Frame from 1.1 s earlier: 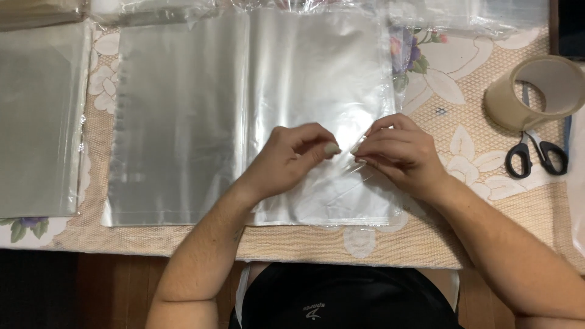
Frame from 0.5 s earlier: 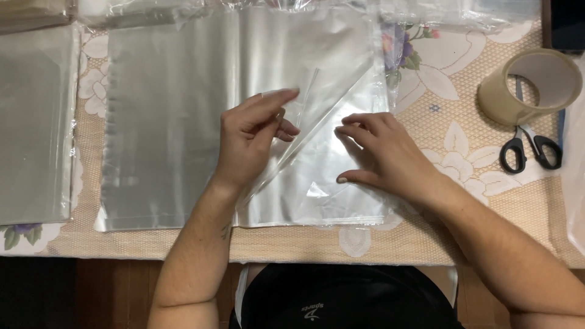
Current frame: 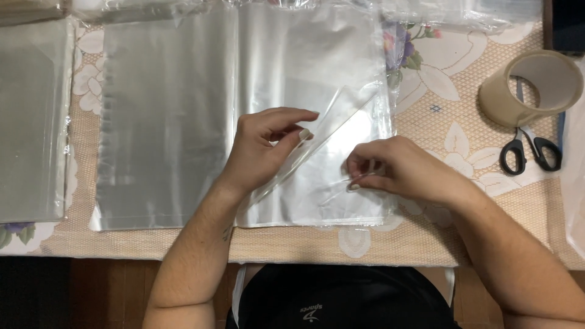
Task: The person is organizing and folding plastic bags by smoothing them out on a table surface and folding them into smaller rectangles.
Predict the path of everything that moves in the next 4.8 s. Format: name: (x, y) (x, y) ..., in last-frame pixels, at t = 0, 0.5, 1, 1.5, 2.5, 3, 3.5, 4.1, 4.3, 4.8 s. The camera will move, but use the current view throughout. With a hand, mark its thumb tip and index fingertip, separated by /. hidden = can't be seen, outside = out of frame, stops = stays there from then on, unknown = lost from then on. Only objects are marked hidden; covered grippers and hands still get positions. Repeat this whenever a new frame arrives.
clear plastic bag: (309, 111) (313, 113) (315, 113) (313, 112) (319, 117) (314, 121) (318, 120) (319, 116) (319, 116) (319, 121)
left hand: (304, 133)/(316, 116) (343, 181)/(346, 146) (339, 177)/(338, 114) (328, 227)/(331, 184) (308, 255)/(322, 204) (291, 229)/(283, 201) (326, 211)/(330, 196) (325, 195)/(302, 193) (318, 189)/(306, 189) (337, 176)/(344, 158)
right hand: (352, 188)/(351, 179) (353, 152)/(349, 146) (350, 173)/(350, 145) (365, 185)/(363, 183) (361, 199)/(358, 145) (386, 211)/(364, 183) (377, 211)/(359, 181) (368, 177)/(368, 143) (355, 193)/(352, 155) (361, 190)/(349, 135)

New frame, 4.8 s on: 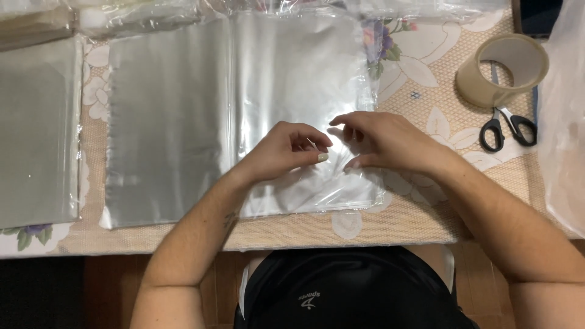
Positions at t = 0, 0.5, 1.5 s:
left hand: (325, 160)/(332, 144) (315, 157)/(324, 131) (316, 157)/(318, 149)
right hand: (349, 173)/(335, 123) (345, 174)/(332, 140) (330, 139)/(331, 132)

